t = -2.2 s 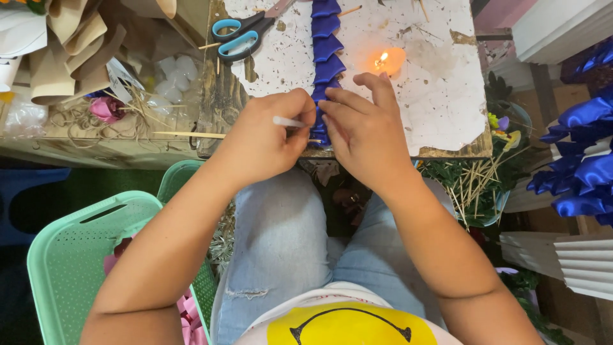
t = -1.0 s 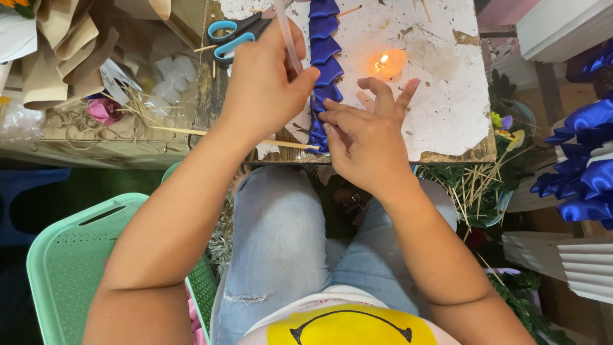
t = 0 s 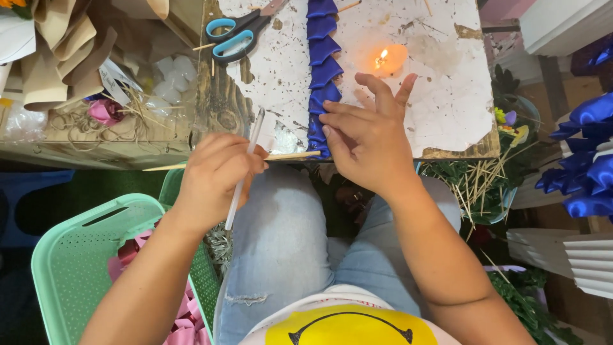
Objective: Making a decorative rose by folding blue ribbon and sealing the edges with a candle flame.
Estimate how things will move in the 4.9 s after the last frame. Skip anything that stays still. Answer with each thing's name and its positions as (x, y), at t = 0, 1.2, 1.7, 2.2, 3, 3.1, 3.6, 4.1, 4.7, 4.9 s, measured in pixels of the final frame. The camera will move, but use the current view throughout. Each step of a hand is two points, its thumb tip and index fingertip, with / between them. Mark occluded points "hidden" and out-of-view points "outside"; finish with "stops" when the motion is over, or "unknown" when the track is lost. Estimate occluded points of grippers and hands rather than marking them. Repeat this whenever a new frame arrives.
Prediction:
translucent hot glue stick: (245, 169) (262, 158) (262, 157) (259, 167) (236, 158) (235, 151) (231, 135) (233, 128) (232, 116) (228, 115)
wooden skewer stem: (233, 161) (231, 143) (228, 145) (223, 155) (220, 147) (220, 140) (221, 124) (220, 120) (225, 111) (224, 109)
folded blue satin ribbon strip: (325, 72) (324, 76) (322, 80) (322, 80) (322, 77) (322, 74) (320, 52) stops
left hand: (260, 158)/(258, 169) (248, 146)/(266, 156) (257, 143)/(268, 151) (262, 154)/(266, 164) (246, 140)/(235, 157) (243, 138)/(235, 150) (221, 149)/(232, 134) (226, 129)/(236, 132) (222, 127)/(237, 116) (221, 132)/(234, 116)
right hand: (325, 127)/(319, 121) (328, 131)/(322, 130) (330, 144)/(323, 135) (336, 142)/(324, 138) (351, 140)/(322, 135) (353, 139)/(321, 134) (352, 143)/(328, 125) (330, 135)/(326, 134) (328, 126)/(325, 113) (324, 128)/(322, 115)

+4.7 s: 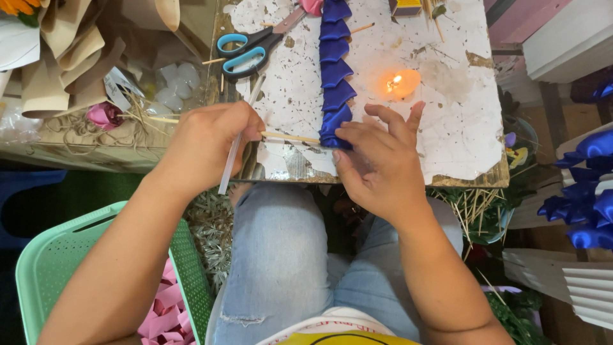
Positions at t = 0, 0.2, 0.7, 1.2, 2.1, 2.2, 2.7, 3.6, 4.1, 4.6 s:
translucent hot glue stick: (240, 134) (236, 133) (222, 153) (226, 148) (224, 155) (228, 151) (236, 166) outside (371, 32) (373, 34)
wooden skewer stem: (235, 130) (234, 128) (223, 149) (221, 145) (228, 156) (229, 152) (240, 157) (245, 140) stops
folded blue satin ribbon strip: (335, 73) (335, 74) (326, 96) (323, 94) (324, 85) (327, 86) (333, 90) (342, 110) stops
left hand: (229, 144)/(246, 135) (228, 149)/(243, 135) (216, 158)/(228, 157) (215, 163)/(237, 150) (214, 159)/(232, 156) (235, 152)/(237, 158) (251, 154)/(242, 169) outside/(405, 43) (411, 39)/(389, 68) (412, 41)/(393, 68)
right hand: (339, 149)/(337, 137) (335, 152)/(334, 138) (320, 178)/(329, 156) (320, 173)/(328, 155) (347, 169)/(347, 145) (355, 175)/(354, 152) (335, 186)/(341, 160) (331, 173)/(331, 169) (331, 171)/(331, 164) (331, 171)/(332, 163)

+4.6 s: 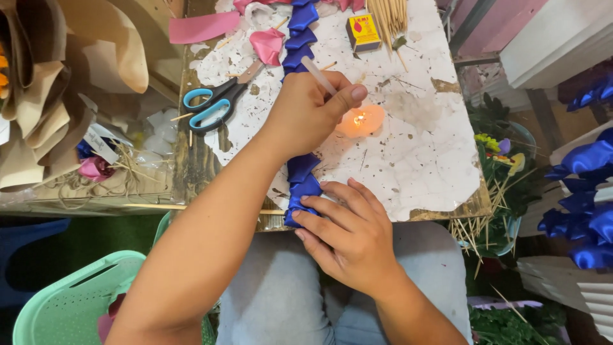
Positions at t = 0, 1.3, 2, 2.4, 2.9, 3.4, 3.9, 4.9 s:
translucent hot glue stick: (326, 83) (325, 78) (261, 177) (241, 155) (223, 112) (198, 84) (195, 221) (196, 223)
folded blue satin ribbon strip: (302, 163) (302, 162) (296, 134) (297, 135) (298, 135) (295, 135) (295, 139) (294, 123)
left hand: (364, 87)/(352, 113) (364, 87)/(349, 106) (296, 191)/(294, 194) (288, 161)/(287, 164) (271, 122)/(271, 133) (237, 92)/(243, 101) (233, 229)/(211, 225) (221, 208)/(202, 225)
right hand: (298, 225)/(297, 217) (303, 219)/(302, 208) (297, 226)/(300, 212) (298, 225)/(299, 212) (298, 227)/(300, 213) (300, 222)/(302, 215) (298, 225)/(300, 215) (319, 243)/(363, 201)

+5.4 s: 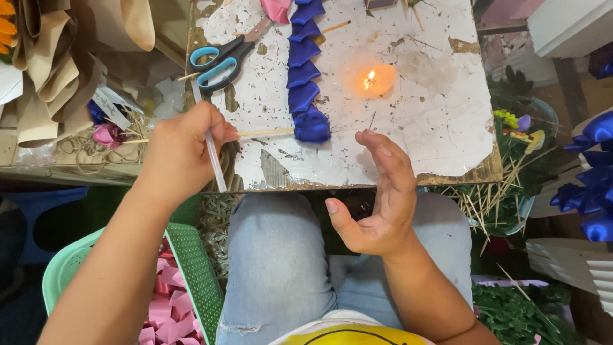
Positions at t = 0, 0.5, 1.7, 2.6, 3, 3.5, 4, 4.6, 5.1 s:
translucent hot glue stick: (209, 137) (200, 139) (200, 150) (334, 42) (339, 43) (340, 41) (241, 32) (259, 92) (248, 47)
wooden skewer stem: (211, 137) (211, 141) (219, 155) (224, 141) stops
folded blue satin ribbon strip: (303, 75) (304, 76) (312, 88) (314, 105) (314, 105) (314, 105) (314, 82) stops
left hand: (208, 146)/(216, 137) (222, 141)/(208, 151) (239, 153)/(206, 158) (388, 42)/(337, 54) (388, 43)/(338, 53) (387, 39)/(339, 52) (321, 76)/(287, 60) (297, 111)/(281, 107) (295, 86)/(276, 71)
right hand: (334, 199)/(380, 151) (336, 197)/(380, 149) (327, 195)/(340, 166) (337, 194)/(341, 177) (338, 195)/(341, 177) (336, 192)/(337, 177) (298, 189)/(325, 133) (289, 182)/(317, 139) (290, 182)/(317, 137)

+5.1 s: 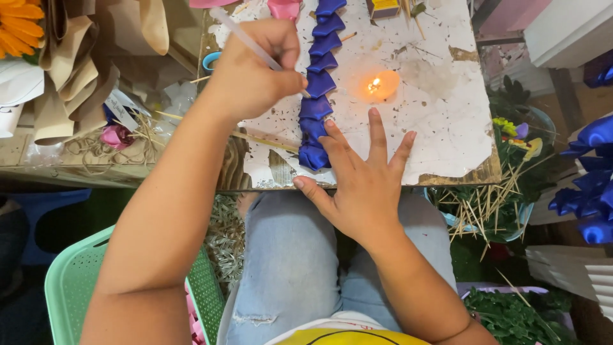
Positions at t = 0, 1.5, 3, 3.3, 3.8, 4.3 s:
translucent hot glue stick: (259, 51) (218, 155) (219, 98) (225, 78) (205, 140) (196, 126)
wooden skewer stem: (236, 133) (217, 153) (218, 103) (218, 85) (216, 137) (220, 144)
folded blue satin ribbon strip: (320, 84) (314, 87) (316, 53) (319, 41) (322, 70) (328, 65)
left hand: (302, 88)/(284, 74) (217, 159)/(227, 161) (215, 115)/(226, 112) (213, 98)/(225, 94) (216, 146)/(209, 156) (240, 129)/(215, 127)
right hand: (296, 179)/(322, 137) (295, 174)/(320, 135) (298, 179)/(351, 123) (298, 181)/(350, 124) (300, 186)/(357, 127) (302, 184)/(329, 137)

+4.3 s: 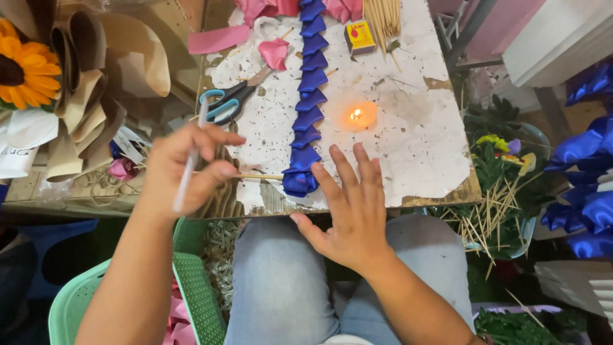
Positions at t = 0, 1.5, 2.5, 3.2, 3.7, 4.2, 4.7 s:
translucent hot glue stick: (191, 161) (318, 93) (252, 63) (283, 119) (291, 116) (206, 108) (202, 185)
folded blue satin ribbon strip: (310, 101) (311, 130) (311, 112) (312, 103) (315, 103) (314, 104) (309, 115)
left hand: (231, 162)/(209, 161) (343, 106)/(339, 101) (294, 82)/(290, 80) (291, 122)/(291, 125) (298, 113)/(296, 119) (231, 105)/(251, 98) (212, 182)/(217, 192)
right hand: (292, 209)/(314, 165) (329, 215)/(323, 211) (296, 208)/(309, 171) (292, 208)/(308, 171) (292, 207)/(308, 171) (292, 208)/(308, 171) (291, 219)/(318, 170)

